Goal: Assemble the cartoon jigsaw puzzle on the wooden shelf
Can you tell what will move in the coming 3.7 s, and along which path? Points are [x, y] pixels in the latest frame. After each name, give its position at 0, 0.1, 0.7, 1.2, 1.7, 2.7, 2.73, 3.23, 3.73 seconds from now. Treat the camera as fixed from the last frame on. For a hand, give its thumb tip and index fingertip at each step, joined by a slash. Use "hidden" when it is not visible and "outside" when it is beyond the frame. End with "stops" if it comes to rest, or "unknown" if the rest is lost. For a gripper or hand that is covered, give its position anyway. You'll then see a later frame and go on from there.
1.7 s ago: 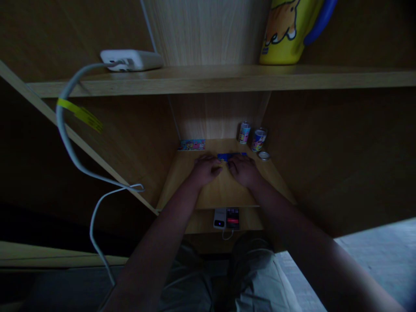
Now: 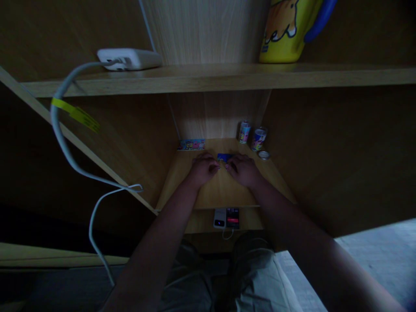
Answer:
left hand: [218, 168]/[218, 168] [218, 168]/[218, 168] [219, 168]/[216, 167] [218, 169]/[217, 167] [217, 168]/[217, 166] [204, 159]/[207, 158] [201, 158]/[203, 157] [208, 163]/[208, 164] [208, 165]/[208, 163]

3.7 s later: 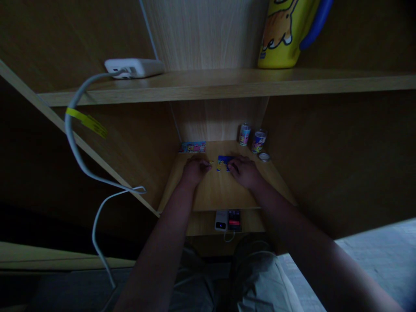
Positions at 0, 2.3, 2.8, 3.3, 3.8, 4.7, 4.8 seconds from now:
small blue puzzle piece: [207, 166] [207, 166] [207, 166] [207, 166] [207, 166] [219, 165] [220, 165]

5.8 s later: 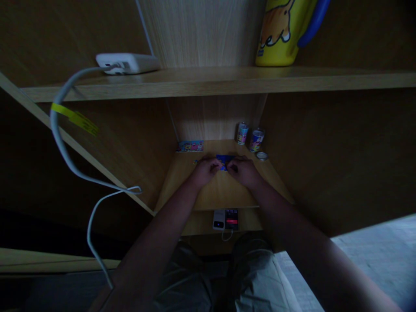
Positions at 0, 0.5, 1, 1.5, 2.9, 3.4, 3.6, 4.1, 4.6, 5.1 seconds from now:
small blue and yellow edge piece: hidden hidden hidden hidden [203, 162] [203, 162] [203, 162] [204, 161] [205, 164] [210, 166]

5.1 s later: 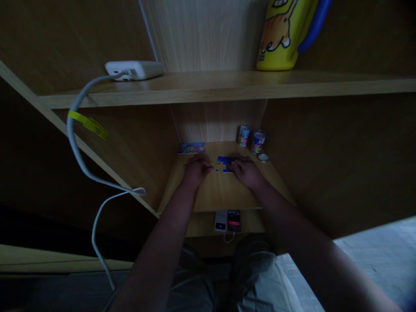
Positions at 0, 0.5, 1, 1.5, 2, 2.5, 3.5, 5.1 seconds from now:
small blue and yellow edge piece: [212, 168] [212, 168] [217, 167] [221, 169] [218, 170] [218, 171] [221, 170] [219, 172]
left hand: [211, 169]/[210, 167] [212, 170]/[211, 169] [218, 167]/[220, 169] [219, 167]/[221, 169] [212, 169]/[219, 172] [213, 169]/[220, 172] [215, 170]/[223, 173] [197, 165]/[197, 164]
right hand: [232, 163]/[231, 169] [232, 164]/[231, 169] [231, 164]/[231, 170] [225, 172]/[224, 174] [224, 175]/[220, 175] [223, 175]/[219, 174] [228, 171]/[224, 172] [231, 170]/[227, 171]

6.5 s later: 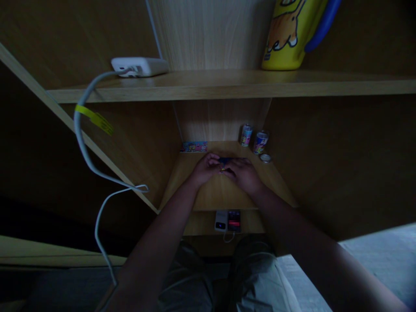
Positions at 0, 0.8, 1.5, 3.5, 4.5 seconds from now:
small dark blue puzzle piece: [221, 162] [223, 168] [223, 170] [224, 171] hidden
small multicolored puzzle piece: hidden hidden hidden [206, 163] [222, 165]
left hand: [225, 167]/[218, 160] [219, 168]/[221, 167] [221, 170]/[223, 168] [209, 165]/[209, 166] [222, 169]/[221, 166]
right hand: [222, 173]/[223, 170] [228, 170]/[226, 169] [231, 168]/[228, 168] [230, 164]/[227, 167] [226, 169]/[224, 171]

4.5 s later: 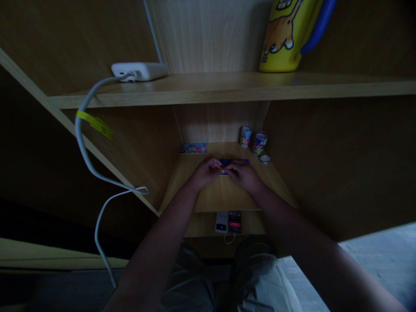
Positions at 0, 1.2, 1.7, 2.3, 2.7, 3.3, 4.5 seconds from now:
left hand: [222, 171]/[221, 167] [219, 169]/[223, 171] [218, 171]/[223, 174] [218, 172]/[224, 175] [218, 172]/[224, 174] [218, 172]/[224, 174] [202, 163]/[208, 159]
right hand: [226, 171]/[224, 172] [236, 167]/[232, 168] [237, 172]/[230, 175] [236, 174]/[228, 176] [235, 174]/[225, 175] [235, 174]/[224, 175] [234, 172]/[227, 172]

